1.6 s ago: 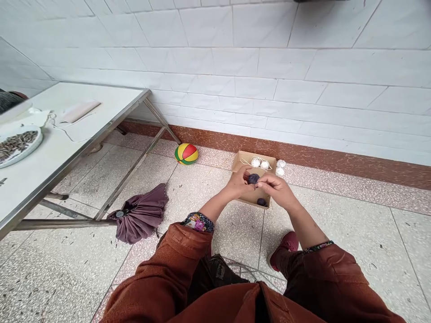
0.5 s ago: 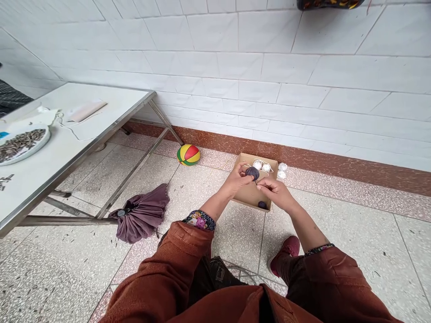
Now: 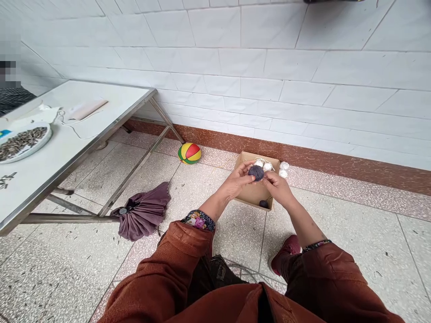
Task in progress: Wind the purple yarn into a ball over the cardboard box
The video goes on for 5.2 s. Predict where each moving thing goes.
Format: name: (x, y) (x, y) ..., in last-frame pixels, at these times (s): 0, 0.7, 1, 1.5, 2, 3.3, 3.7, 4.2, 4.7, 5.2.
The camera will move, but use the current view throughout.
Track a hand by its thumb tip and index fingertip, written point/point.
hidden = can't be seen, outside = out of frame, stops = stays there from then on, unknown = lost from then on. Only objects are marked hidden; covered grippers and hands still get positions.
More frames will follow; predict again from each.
purple yarn ball: (256, 172) (258, 177) (261, 185) (258, 186) (248, 171) (261, 181) (259, 182) (250, 172) (256, 174) (261, 185)
left hand: (256, 179)/(258, 164) (258, 175)/(260, 168) (259, 184)/(261, 169) (254, 186)/(263, 173) (249, 173)/(249, 164) (260, 186)/(257, 173) (259, 190)/(255, 178) (253, 177)/(247, 168) (257, 180)/(253, 170) (261, 192)/(259, 178)
right hand: (259, 178)/(260, 183) (264, 174)/(262, 178) (262, 175)/(263, 179) (256, 176)/(255, 180) (252, 185)/(253, 188) (263, 173)/(263, 178) (261, 178)/(260, 182) (251, 190)/(252, 194) (259, 178)/(260, 183) (267, 172)/(266, 176)

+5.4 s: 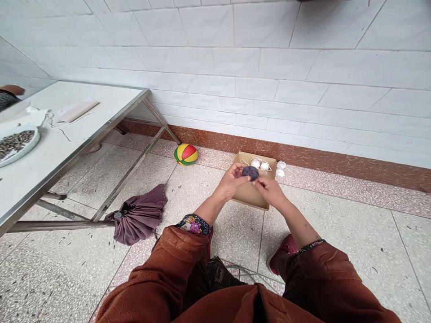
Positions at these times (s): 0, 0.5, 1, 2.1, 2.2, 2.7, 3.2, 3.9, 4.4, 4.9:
purple yarn ball: (250, 173) (258, 185) (255, 186) (246, 173) (247, 175) (248, 173) (258, 187) (251, 176) (260, 188) (248, 177)
left hand: (252, 179)/(247, 170) (257, 189)/(254, 177) (257, 192)/(253, 180) (249, 179)/(246, 168) (250, 183)/(247, 171) (252, 180)/(250, 169) (262, 189)/(264, 177) (252, 179)/(255, 169) (261, 195)/(258, 181) (252, 183)/(246, 173)
right hand: (252, 182)/(254, 187) (259, 176)/(259, 181) (259, 177)/(258, 182) (247, 191)/(249, 196) (248, 190)/(250, 194) (252, 184)/(254, 189) (261, 175)/(261, 180) (254, 181)/(254, 185) (264, 173)/(263, 178) (254, 186)/(254, 190)

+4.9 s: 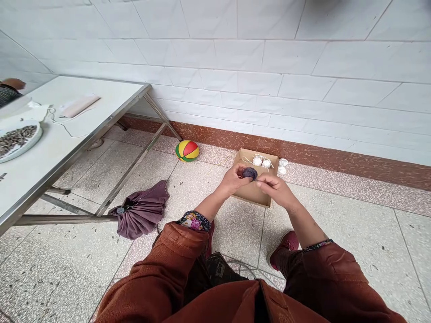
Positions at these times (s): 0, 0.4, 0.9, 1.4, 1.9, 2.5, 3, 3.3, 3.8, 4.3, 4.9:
purple yarn ball: (250, 174) (253, 172) (260, 181) (259, 182) (251, 174) (252, 170) (263, 185) (251, 171) (260, 179) (258, 183) (253, 176)
left hand: (253, 180)/(248, 170) (254, 177)/(250, 168) (259, 187)/(258, 176) (259, 188)/(257, 178) (254, 176)/(248, 170) (253, 174)/(249, 165) (263, 191)/(262, 179) (253, 174)/(250, 167) (257, 181)/(258, 172) (258, 187)/(256, 173) (253, 177)/(250, 171)
right hand: (256, 183)/(256, 187) (256, 181)/(256, 185) (263, 174)/(263, 178) (264, 173)/(263, 177) (253, 184)/(253, 188) (253, 185)/(254, 190) (268, 168)/(267, 174) (253, 185)/(254, 191) (262, 175)/(261, 179) (265, 174)/(264, 178) (253, 187)/(254, 191)

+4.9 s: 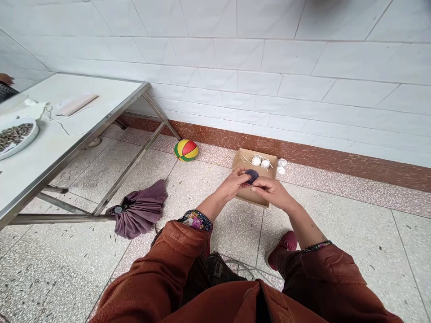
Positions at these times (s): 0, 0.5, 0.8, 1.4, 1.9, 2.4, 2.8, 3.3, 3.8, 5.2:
purple yarn ball: (251, 176) (253, 176) (249, 175) (250, 173) (258, 190) (250, 173) (257, 187) (258, 181) (250, 176) (252, 171)
left hand: (252, 178)/(249, 171) (249, 175)/(255, 169) (249, 177)/(250, 172) (248, 176)/(250, 169) (256, 190)/(263, 174) (252, 174)/(249, 170) (262, 186)/(259, 183) (257, 181)/(260, 173) (252, 176)/(248, 169) (250, 175)/(249, 167)
right hand: (252, 187)/(252, 192) (258, 178)/(257, 182) (253, 186)/(252, 189) (254, 183)/(256, 187) (259, 177)/(259, 181) (256, 182)/(256, 185) (259, 181)/(256, 181) (261, 178)/(261, 179) (258, 182)/(256, 183) (257, 181)/(256, 185)

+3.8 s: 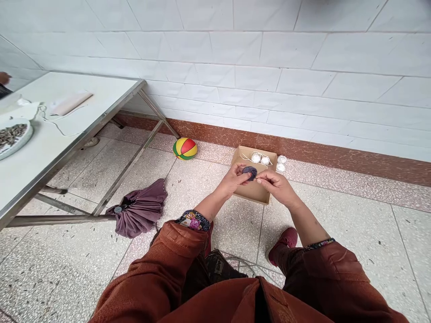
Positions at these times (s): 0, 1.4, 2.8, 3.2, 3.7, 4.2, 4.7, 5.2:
purple yarn ball: (249, 173) (251, 169) (254, 173) (254, 178) (247, 167) (261, 182) (255, 179) (251, 171)
left hand: (252, 174)/(247, 166) (249, 172)/(248, 164) (252, 175)/(252, 166) (257, 186)/(253, 173) (249, 170)/(245, 163) (259, 187)/(261, 171) (258, 186)/(255, 175) (254, 176)/(251, 166)
right hand: (257, 180)/(255, 181) (256, 179)/(255, 183) (258, 177)/(260, 182) (262, 177)/(262, 180) (250, 189)/(252, 194) (264, 173)/(263, 178) (264, 174)/(263, 178) (254, 186)/(254, 190)

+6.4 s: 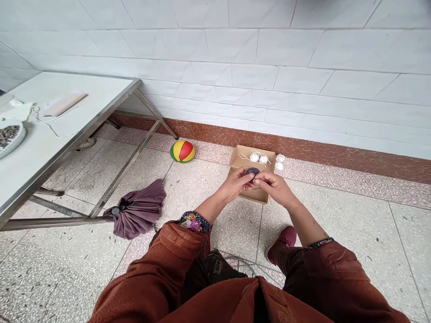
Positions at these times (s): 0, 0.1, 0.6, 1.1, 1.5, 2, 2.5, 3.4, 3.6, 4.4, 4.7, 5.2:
purple yarn ball: (253, 173) (253, 173) (261, 183) (254, 174) (254, 178) (248, 171) (258, 182) (259, 183) (252, 172) (251, 170) (255, 178) (250, 169)
left hand: (255, 175)/(255, 171) (256, 177)/(256, 173) (260, 184)/(264, 172) (256, 178)/(254, 169) (259, 185)/(257, 173) (252, 173)/(249, 168) (261, 186)/(259, 173) (260, 188)/(260, 173) (252, 176)/(252, 165) (252, 174)/(249, 163) (258, 184)/(254, 168) (250, 172)/(247, 162)
right hand: (255, 181)/(253, 184) (257, 180)/(254, 184) (264, 171)/(263, 175) (259, 180)/(260, 183) (260, 177)/(259, 179) (254, 182)/(254, 186) (263, 172)/(263, 176) (263, 172)/(263, 176) (257, 178)/(258, 182) (253, 185)/(252, 188) (261, 177)/(259, 179) (255, 181)/(254, 185)

